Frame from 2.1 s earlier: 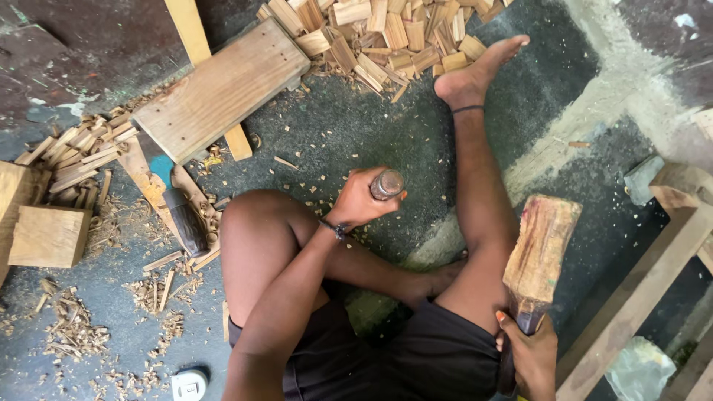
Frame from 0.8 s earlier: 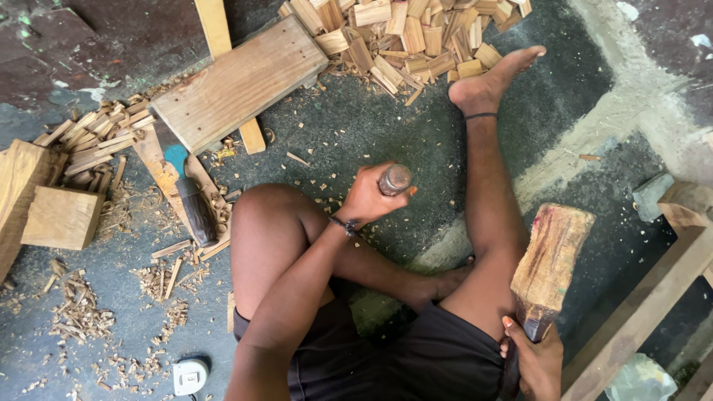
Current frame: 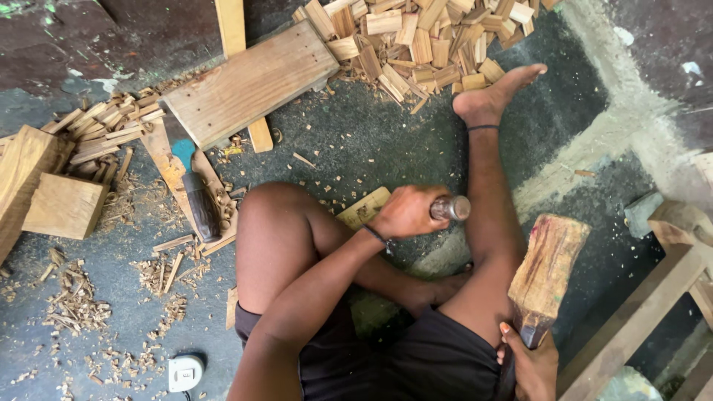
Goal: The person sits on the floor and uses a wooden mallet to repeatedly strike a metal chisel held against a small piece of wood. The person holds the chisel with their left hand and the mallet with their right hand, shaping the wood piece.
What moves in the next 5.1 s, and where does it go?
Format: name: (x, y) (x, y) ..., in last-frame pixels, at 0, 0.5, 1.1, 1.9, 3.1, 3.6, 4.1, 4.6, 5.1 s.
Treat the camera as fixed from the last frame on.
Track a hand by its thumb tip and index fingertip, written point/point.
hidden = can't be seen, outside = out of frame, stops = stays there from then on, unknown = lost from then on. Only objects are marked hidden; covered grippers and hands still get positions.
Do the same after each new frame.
wooden mallet: (545, 281) (544, 279) (544, 280) (607, 301) (619, 274) (533, 241) (475, 218) (650, 289) (480, 202)
metal chisel: (448, 208) (419, 182) (408, 181) (422, 184) (422, 196) (426, 192) (417, 194) (420, 204) (426, 205)
left hand: (445, 221)/(446, 198) (424, 197)/(425, 180) (424, 194)/(420, 182) (432, 204)/(430, 185) (430, 215)/(423, 199) (430, 213)/(419, 197) (419, 216)/(418, 198) (425, 220)/(417, 204) (429, 228)/(432, 206)
right hand: (504, 324)/(516, 321) (503, 324)/(515, 322) (503, 326)/(516, 324) (529, 339)/(550, 333) (501, 288)/(519, 284) (471, 48)/(553, 42) (463, 276)/(490, 270) (579, 205)/(605, 198) (491, 277)/(522, 269)

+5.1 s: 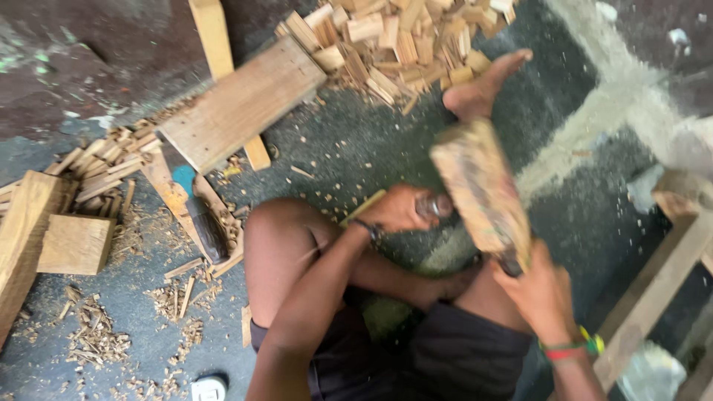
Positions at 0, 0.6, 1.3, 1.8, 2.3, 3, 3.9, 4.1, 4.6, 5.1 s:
wooden mallet: (486, 200) (528, 276) (540, 272) (546, 270) (645, 319) (463, 210) (480, 196) (496, 196) (485, 189) (476, 183)
metal chisel: (432, 207) (370, 187) (407, 193) (438, 214) (425, 202) hidden (424, 202) (419, 194) (433, 194) (423, 181)
left hand: (437, 230)/(439, 208) (391, 197)/(382, 193) (421, 204)/(416, 197) (440, 227)/(441, 210) (433, 218)/(430, 202) (433, 220)/(434, 191) (429, 219)/(429, 202) (429, 220)/(431, 204) (435, 215)/(431, 198) (434, 213)/(434, 198)
right hand: (503, 274)/(534, 264) (501, 334)/(513, 331) (505, 326)/(512, 328) (509, 323)/(517, 321) (602, 318)/(622, 326) (489, 280)/(525, 274) (487, 266)/(519, 255) (489, 276)/(520, 261) (474, 129)/(494, 123) (484, 271)/(505, 263)

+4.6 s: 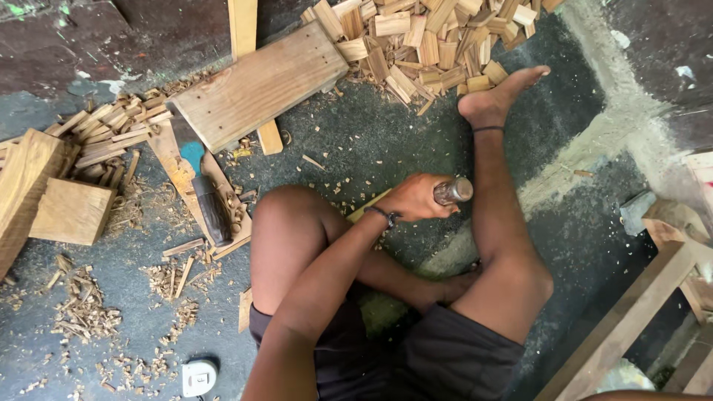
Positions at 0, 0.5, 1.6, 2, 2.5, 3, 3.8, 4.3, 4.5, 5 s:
wooden mallet: (506, 190) (494, 184) (639, 325) (612, 279) (494, 247) (559, 278) (532, 273) (541, 271) stops
metal chisel: (451, 192) (441, 178) (447, 178) (451, 174) (399, 189) (409, 138) (426, 194) (419, 181) (421, 182) (426, 185)
left hand: (453, 213)/(449, 196) (450, 211)/(451, 196) (455, 201)/(453, 184) (454, 195)/(449, 179) (423, 189)/(407, 181) (431, 140)/(426, 135) (439, 208)/(430, 192) (435, 195)/(426, 183) (436, 197)/(430, 185) (438, 199)/(432, 186)
right hand: (496, 129)/(516, 124) (497, 271)/(518, 264) (568, 73)/(554, 63) (495, 78)/(553, 67) (490, 301)/(507, 294) (522, 332)/(532, 326) (507, 329)/(518, 321) (511, 326)/(521, 322) stops

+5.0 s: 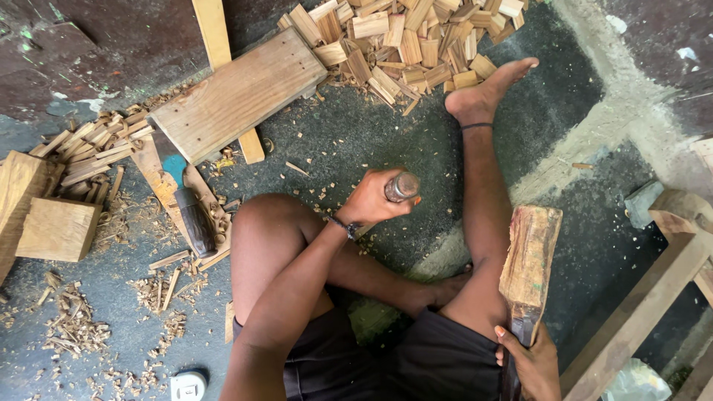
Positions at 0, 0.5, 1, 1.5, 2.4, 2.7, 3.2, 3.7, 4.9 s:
wooden mallet: (529, 271) (526, 271) (526, 269) (524, 271) (690, 342) (599, 290) (471, 218) (665, 342) hidden
metal chisel: (401, 188) (413, 189) (420, 186) (432, 212) (409, 184) (413, 182) (426, 205) (368, 173) (412, 163)
left hand: (413, 203)/(408, 190) (419, 204)/(418, 184) (419, 209)/(424, 186) (425, 228)/(435, 206) (419, 205)/(416, 189) (419, 202)/(417, 186) (422, 223)/(426, 205) (389, 192)/(381, 184) (424, 185)/(423, 164)
right hand: (499, 328)/(510, 326) (496, 326)/(508, 327) (496, 328)/(509, 329) (495, 326)/(509, 329) (531, 69)/(527, 70) (530, 58)/(514, 59) (469, 295)/(495, 284) (533, 250)/(563, 240) (536, 64)/(525, 62)

